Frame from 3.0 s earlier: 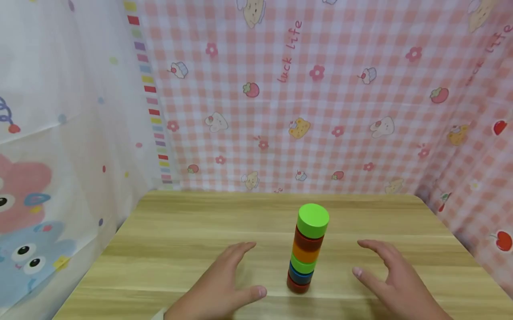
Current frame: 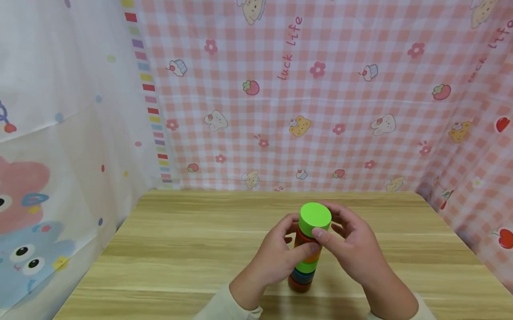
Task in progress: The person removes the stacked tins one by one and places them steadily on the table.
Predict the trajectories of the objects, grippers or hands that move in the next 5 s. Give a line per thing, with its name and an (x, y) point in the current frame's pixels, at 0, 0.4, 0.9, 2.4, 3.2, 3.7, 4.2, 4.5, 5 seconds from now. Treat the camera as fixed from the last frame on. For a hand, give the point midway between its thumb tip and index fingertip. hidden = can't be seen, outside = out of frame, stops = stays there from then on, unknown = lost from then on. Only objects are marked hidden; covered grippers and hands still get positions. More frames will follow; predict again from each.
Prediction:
green round tin: (315, 219) (322, 215) (332, 207) (327, 213) (325, 221) (326, 227) (327, 231) (327, 235) (327, 238)
right hand: (310, 212) (316, 210) (327, 204) (322, 209) (319, 217) (318, 224) (316, 227) (314, 230) (315, 234)

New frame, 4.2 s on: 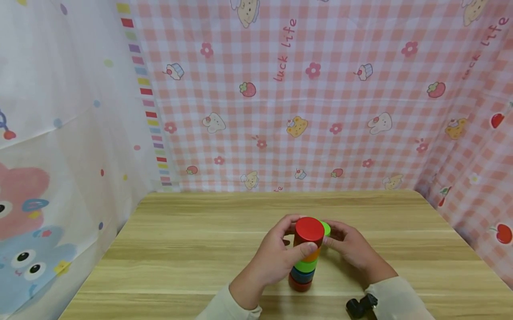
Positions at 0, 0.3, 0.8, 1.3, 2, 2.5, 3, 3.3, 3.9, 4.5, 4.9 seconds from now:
green round tin: (325, 230) (325, 234) (324, 237) (325, 240) stops
left hand: (309, 226) (309, 226) (309, 226) (310, 225) (308, 224) (309, 227) (309, 231) (310, 233) (310, 236) stops
right hand: (315, 226) (313, 229) (314, 233) (316, 235) (319, 226) (325, 210) (320, 208) (315, 211) (302, 223) (301, 226) (306, 222)

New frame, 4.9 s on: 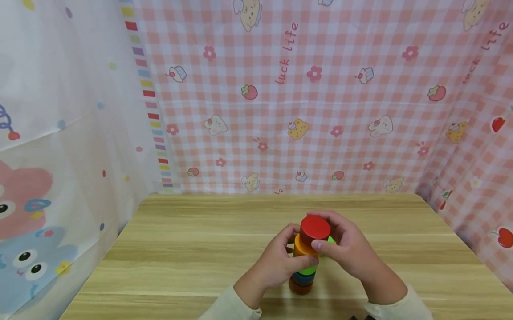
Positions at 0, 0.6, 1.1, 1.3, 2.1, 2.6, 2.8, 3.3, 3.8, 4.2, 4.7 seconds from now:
red round tin: (315, 231) (327, 223) (334, 219) (337, 218) (347, 218) (350, 223) (350, 224) (352, 229) (352, 231) (352, 233) (348, 237)
right hand: (306, 224) (318, 217) (325, 213) (328, 212) (337, 212) (341, 215) (341, 217) (343, 220) (344, 223) (343, 225) (339, 231)

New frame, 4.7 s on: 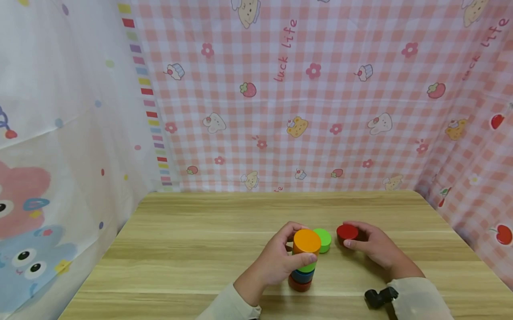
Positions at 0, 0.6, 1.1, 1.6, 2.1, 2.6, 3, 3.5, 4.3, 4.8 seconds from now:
left hand: (311, 238) (310, 238) (310, 238) (310, 237) (311, 236) (308, 240) (309, 245) stops
right hand: (338, 229) (337, 233) (337, 234) (341, 217) (338, 208) (327, 208) (318, 214) (307, 227) (301, 237) (300, 237)

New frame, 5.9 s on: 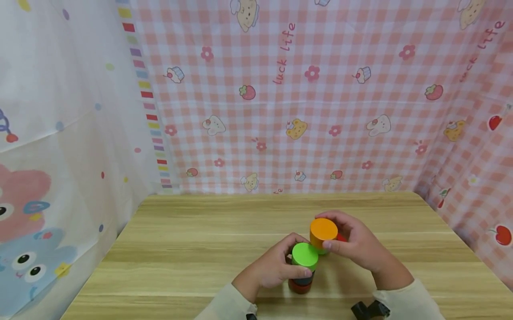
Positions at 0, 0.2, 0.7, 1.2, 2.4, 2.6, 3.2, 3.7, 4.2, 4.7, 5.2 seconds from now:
orange round tin: (323, 233) (327, 229) (338, 224) (346, 221) (363, 220) (366, 221) (371, 225) (372, 228) (373, 233) (371, 236) (370, 237)
right hand: (315, 227) (320, 223) (330, 218) (338, 214) (353, 214) (355, 214) (360, 217) (360, 220) (361, 225) (359, 229) (358, 233)

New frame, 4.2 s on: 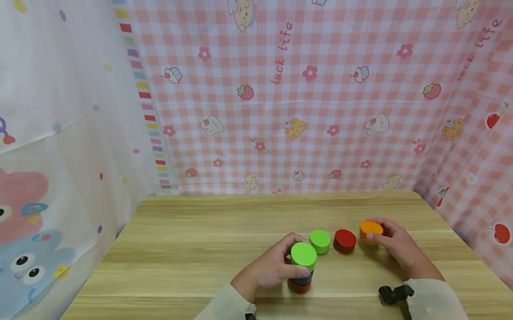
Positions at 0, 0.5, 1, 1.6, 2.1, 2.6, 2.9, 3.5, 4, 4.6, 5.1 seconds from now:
right hand: (360, 224) (358, 228) (357, 232) (359, 234) (361, 228) (357, 208) (347, 206) (322, 219) (312, 231) (302, 247) (299, 252)

